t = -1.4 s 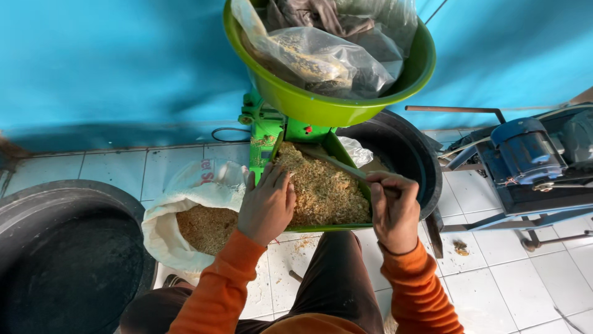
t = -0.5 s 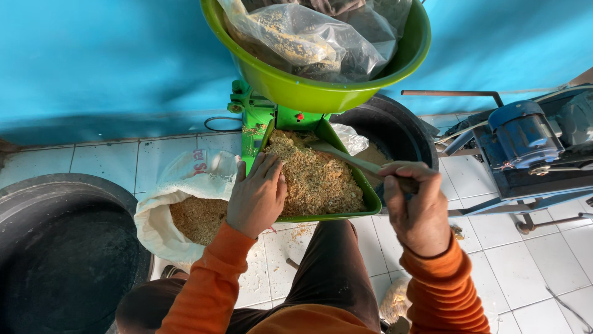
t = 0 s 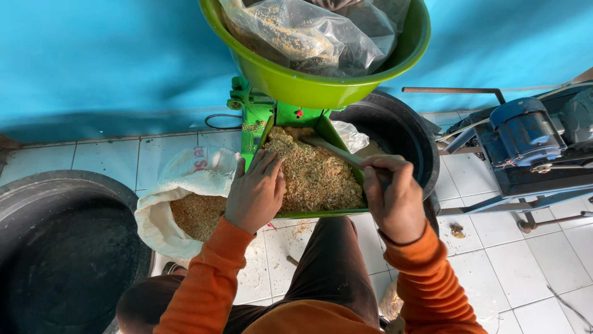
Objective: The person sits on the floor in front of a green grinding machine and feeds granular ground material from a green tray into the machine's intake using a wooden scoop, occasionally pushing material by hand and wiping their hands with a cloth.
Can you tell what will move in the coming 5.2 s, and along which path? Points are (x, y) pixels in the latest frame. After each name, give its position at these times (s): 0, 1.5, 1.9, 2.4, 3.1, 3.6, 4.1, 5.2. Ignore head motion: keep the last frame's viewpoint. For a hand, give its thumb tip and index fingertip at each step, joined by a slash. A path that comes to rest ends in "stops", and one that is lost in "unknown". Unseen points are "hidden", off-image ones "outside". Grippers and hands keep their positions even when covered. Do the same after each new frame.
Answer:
wooden spatula: (347, 157) (340, 158) (334, 157) (370, 158) (355, 162) (340, 158) (344, 155) (345, 160)
right hand: (371, 170)/(385, 164) (362, 180)/(371, 176) (350, 180)/(356, 175) (411, 167)/(424, 158) (374, 178)/(381, 168) (353, 181)/(359, 175) (367, 179)/(371, 174) (359, 188)/(364, 182)

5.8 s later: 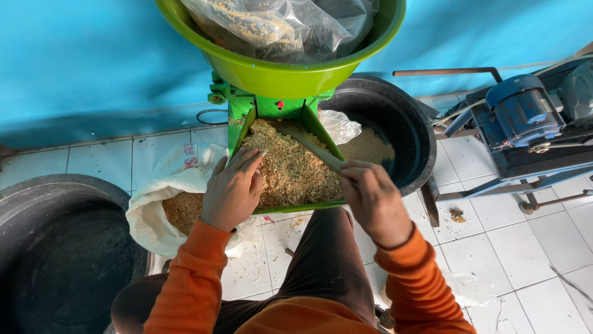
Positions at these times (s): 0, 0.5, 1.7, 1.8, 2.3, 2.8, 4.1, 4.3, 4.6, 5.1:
wooden spatula: (323, 155) (328, 153) (341, 161) (335, 159) (318, 149) (327, 151) (326, 151) (331, 150) (356, 153) (363, 124)
right hand: (343, 178)/(349, 174) (349, 180)/(353, 173) (363, 187)/(367, 182) (353, 182)/(357, 177) (331, 174)/(331, 165) (347, 176)/(348, 169) (339, 179)/(338, 169) (346, 173)/(348, 164) (401, 173)/(409, 166) (421, 121)/(428, 109)

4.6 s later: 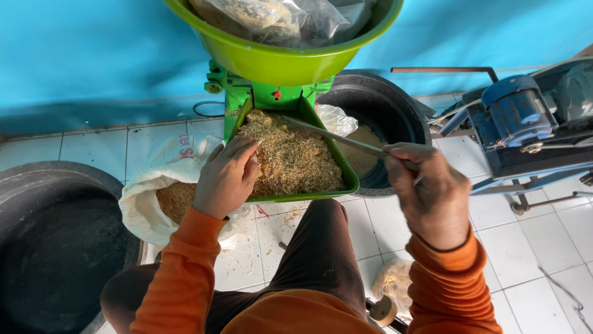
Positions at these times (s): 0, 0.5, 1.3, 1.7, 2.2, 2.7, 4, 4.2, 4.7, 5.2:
wooden spatula: (348, 142) (357, 114) (405, 120) (419, 121) (403, 129) (408, 109) outside outside outside (392, 59)
left hand: (253, 160)/(254, 145) (257, 153)/(247, 137) (236, 147)/(235, 137) (183, 162)/(180, 160) (126, 150)/(124, 148) (92, 176)/(93, 175) (20, 174)/(25, 174) (20, 167)/(26, 163) (172, 130)/(179, 113) (255, 145)/(242, 112)
right hand: (391, 162)/(399, 155) (412, 111)/(419, 100) (502, 67)/(509, 66) (533, 65)/(533, 72) (506, 77)/(491, 92) (520, 61)/(514, 76) outside outside outside (459, 29)/(479, 46)

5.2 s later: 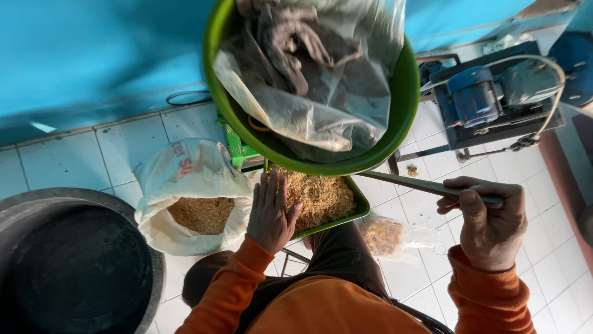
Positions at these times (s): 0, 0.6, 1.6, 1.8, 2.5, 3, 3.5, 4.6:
wooden spatula: (422, 186) (357, 214) (353, 212) (348, 207) (354, 211) (377, 220) (364, 214) (362, 209)
left hand: (301, 206)/(284, 178) (311, 218)/(291, 194) (307, 215)/(290, 191) (307, 214)/(290, 191) (305, 214)/(292, 192) (305, 215)/(293, 194) stops
right hand: (469, 194)/(476, 191) (374, 230)/(388, 230) (361, 223)/(374, 224) (355, 224)/(367, 223) (367, 228)/(376, 227) (396, 231)/(404, 228) (366, 235)/(386, 222) (375, 221)/(384, 221)

